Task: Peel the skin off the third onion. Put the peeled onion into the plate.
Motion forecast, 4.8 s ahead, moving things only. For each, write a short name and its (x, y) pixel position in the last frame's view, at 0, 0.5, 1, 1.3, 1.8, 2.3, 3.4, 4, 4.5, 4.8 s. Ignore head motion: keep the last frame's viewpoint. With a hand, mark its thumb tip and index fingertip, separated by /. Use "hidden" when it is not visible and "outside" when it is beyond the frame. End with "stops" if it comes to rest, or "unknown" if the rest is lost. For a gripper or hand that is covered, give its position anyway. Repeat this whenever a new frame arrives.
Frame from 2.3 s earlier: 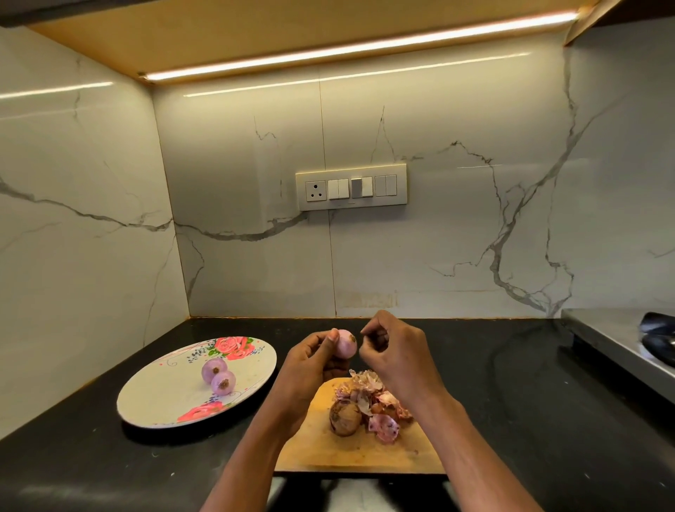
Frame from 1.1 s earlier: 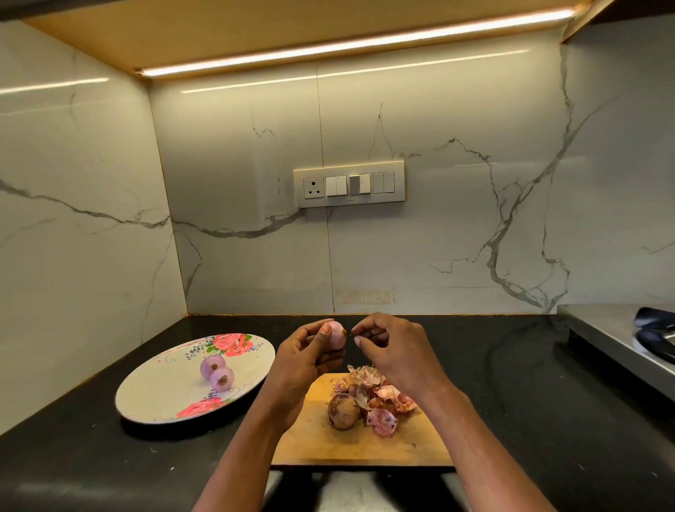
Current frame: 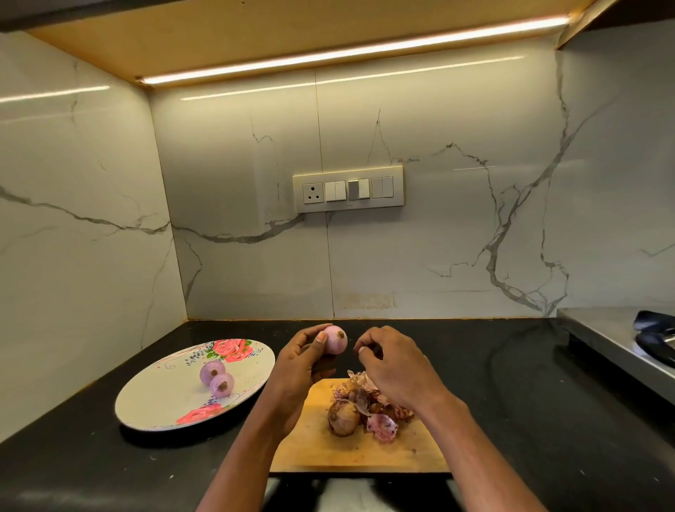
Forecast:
small pale pink onion: (334, 340) (325, 339) (331, 349) (328, 351) (328, 354) (328, 352) (330, 345) (334, 339) (328, 350) (290, 353)
left hand: (324, 338)/(333, 329) (310, 330)/(325, 330) (317, 330)/(337, 339) (314, 331)/(335, 344) (314, 329)/(337, 347) (319, 329)/(328, 341) (324, 345)/(328, 335) (314, 334)/(320, 331) (308, 340)/(311, 338) (262, 345)/(262, 339)
right hand: (358, 342)/(354, 346) (358, 352)/(352, 343) (337, 346)/(339, 332) (347, 347)/(338, 336) (343, 350)/(335, 338) (331, 363)/(335, 337) (330, 356)/(339, 327) (339, 346)/(344, 324) (328, 365)/(335, 333) (294, 368)/(303, 335)

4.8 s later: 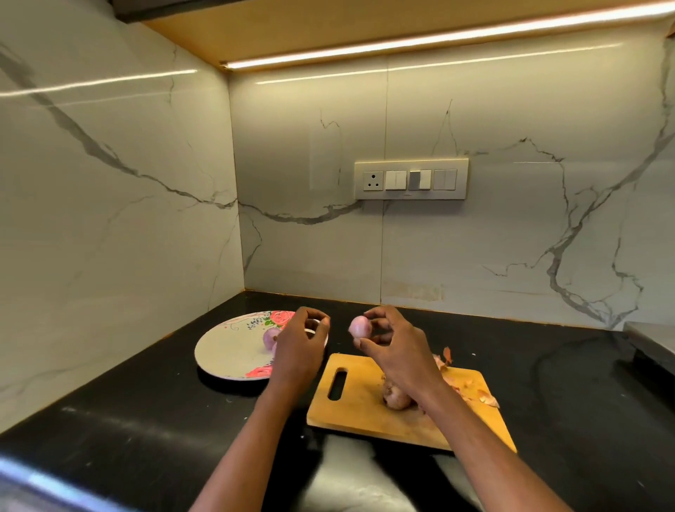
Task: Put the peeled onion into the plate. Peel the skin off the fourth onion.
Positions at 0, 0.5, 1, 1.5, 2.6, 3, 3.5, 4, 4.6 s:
small pale pink onion: (360, 328) (252, 335) (253, 350) (268, 353) stops
brown-skinned purple onion: (397, 395) (397, 395) (397, 395) (397, 395) (402, 375) (415, 342) (410, 342) (413, 344) (416, 346)
left hand: (325, 319)/(325, 313) (226, 331)/(233, 321) (220, 337)/(228, 323) (250, 334)/(254, 323) (405, 372)/(396, 358) (410, 328)/(417, 334) (412, 340)/(409, 329) (418, 347)/(415, 325) (421, 356)/(413, 331)
right hand: (354, 343)/(363, 314) (257, 333)/(261, 320) (253, 357)/(258, 329) (280, 341)/(281, 323) (401, 386)/(403, 359) (423, 348)/(424, 336) (422, 349)/(420, 342) (439, 338)/(430, 333) (439, 340)/(435, 337)

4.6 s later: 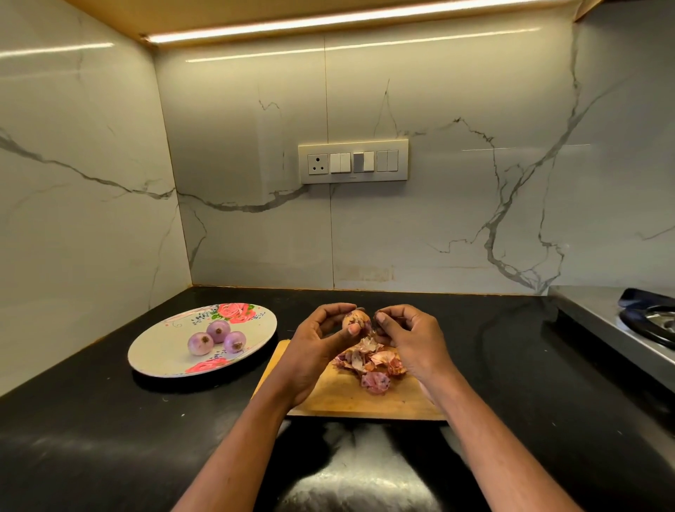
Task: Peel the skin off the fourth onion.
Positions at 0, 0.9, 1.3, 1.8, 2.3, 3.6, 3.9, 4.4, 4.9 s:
left hand: (360, 332)/(355, 309) (345, 319)/(349, 308) (348, 319)/(350, 312) (340, 316)/(347, 313) (338, 320)/(352, 321) (330, 310)/(344, 310) (342, 314)/(350, 307) (343, 314)/(341, 308) (349, 320)/(347, 306)
right hand: (380, 316)/(376, 313) (374, 316)/(371, 308) (359, 320)/(360, 307) (353, 322)/(355, 303) (363, 319)/(361, 314) (358, 320)/(354, 311) (364, 316)/(359, 311) (351, 321)/(346, 307) (363, 316)/(363, 307)

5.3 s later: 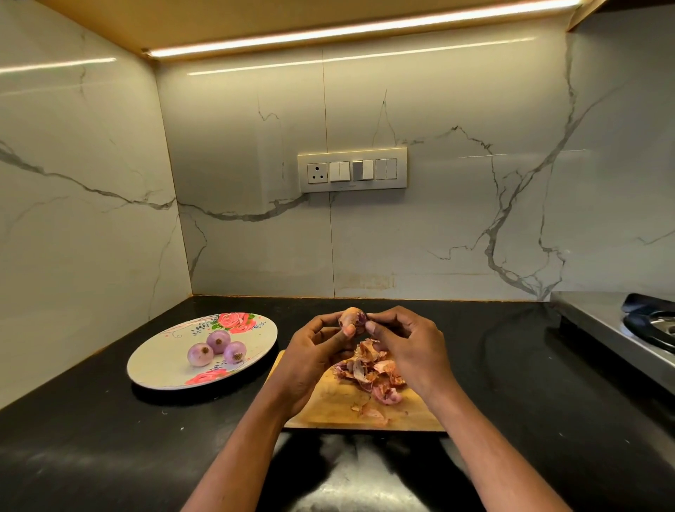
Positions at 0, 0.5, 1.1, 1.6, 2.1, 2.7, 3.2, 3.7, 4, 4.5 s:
brown-skinned purple onion: (352, 322) (351, 326) (347, 340) (349, 336) (348, 333) (351, 333) (354, 329) (350, 328) (354, 331) (350, 325)
left hand: (353, 333)/(352, 316) (344, 325)/(350, 314) (344, 323)/(352, 334) (343, 327)/(354, 326) (341, 326)/(350, 318) (340, 328)/(356, 317) (338, 326)/(356, 313) (338, 325)/(350, 309) (341, 328)/(354, 314) (335, 324)/(350, 309)
right hand: (369, 324)/(368, 319) (372, 321)/(366, 318) (361, 346)/(360, 338) (364, 345)/(367, 345) (360, 340)/(360, 340) (368, 334)/(361, 340) (370, 322)/(356, 333) (361, 329)/(362, 328) (369, 327)/(366, 332) (383, 315)/(384, 309)

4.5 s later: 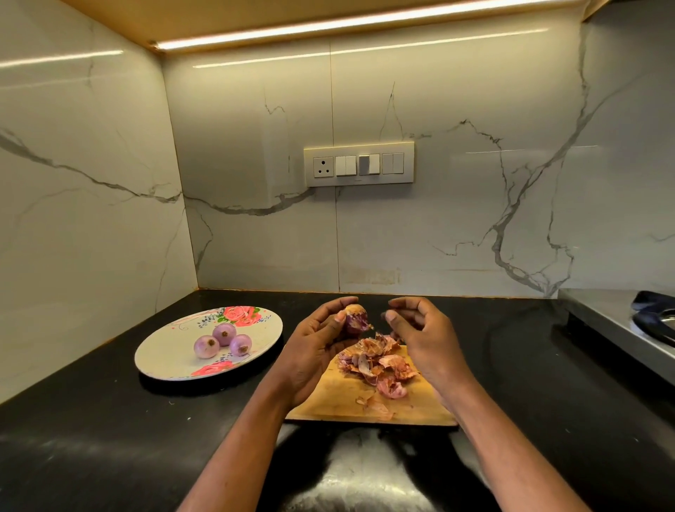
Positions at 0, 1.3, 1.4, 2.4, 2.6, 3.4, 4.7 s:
left hand: (341, 318)/(356, 303) (350, 323)/(355, 305) (358, 325)/(357, 308) (361, 333)/(361, 313) (361, 333)/(355, 313) (354, 324)/(355, 316) (363, 328)/(365, 315)
right hand: (389, 309)/(390, 303) (364, 329)/(373, 317) (370, 330)/(375, 320) (367, 344)/(375, 330) (362, 345)/(366, 334) (380, 329)/(364, 321) (376, 317)/(380, 318)

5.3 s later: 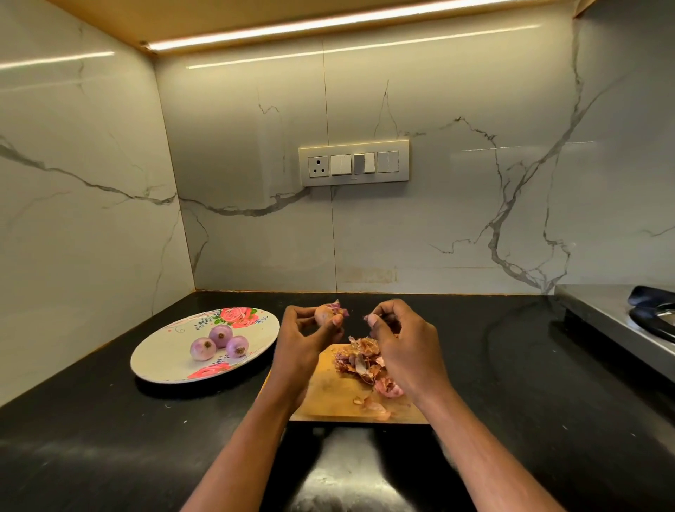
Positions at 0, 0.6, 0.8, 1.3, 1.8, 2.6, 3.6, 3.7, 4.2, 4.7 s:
brown-skinned purple onion: (330, 316) (341, 325) (347, 333) (358, 332) (350, 334) (356, 335) (350, 328) (352, 323) (357, 326) (353, 323)
left hand: (340, 319)/(322, 309) (339, 312)/(342, 319) (344, 314)/(351, 330) (351, 322)/(364, 328) (341, 311)/(359, 335) (349, 317)/(367, 335) (346, 315)/(352, 319) (353, 324)/(354, 317) (360, 328)/(357, 323) (346, 320)/(354, 315)
right hand: (371, 315)/(370, 317) (364, 342)/(367, 326) (357, 338)/(355, 320) (369, 318)/(369, 317) (349, 341)/(350, 314) (370, 317)/(367, 316) (359, 331)/(358, 314) (364, 330)/(361, 317) (362, 333)/(367, 324) (357, 324)/(360, 315)

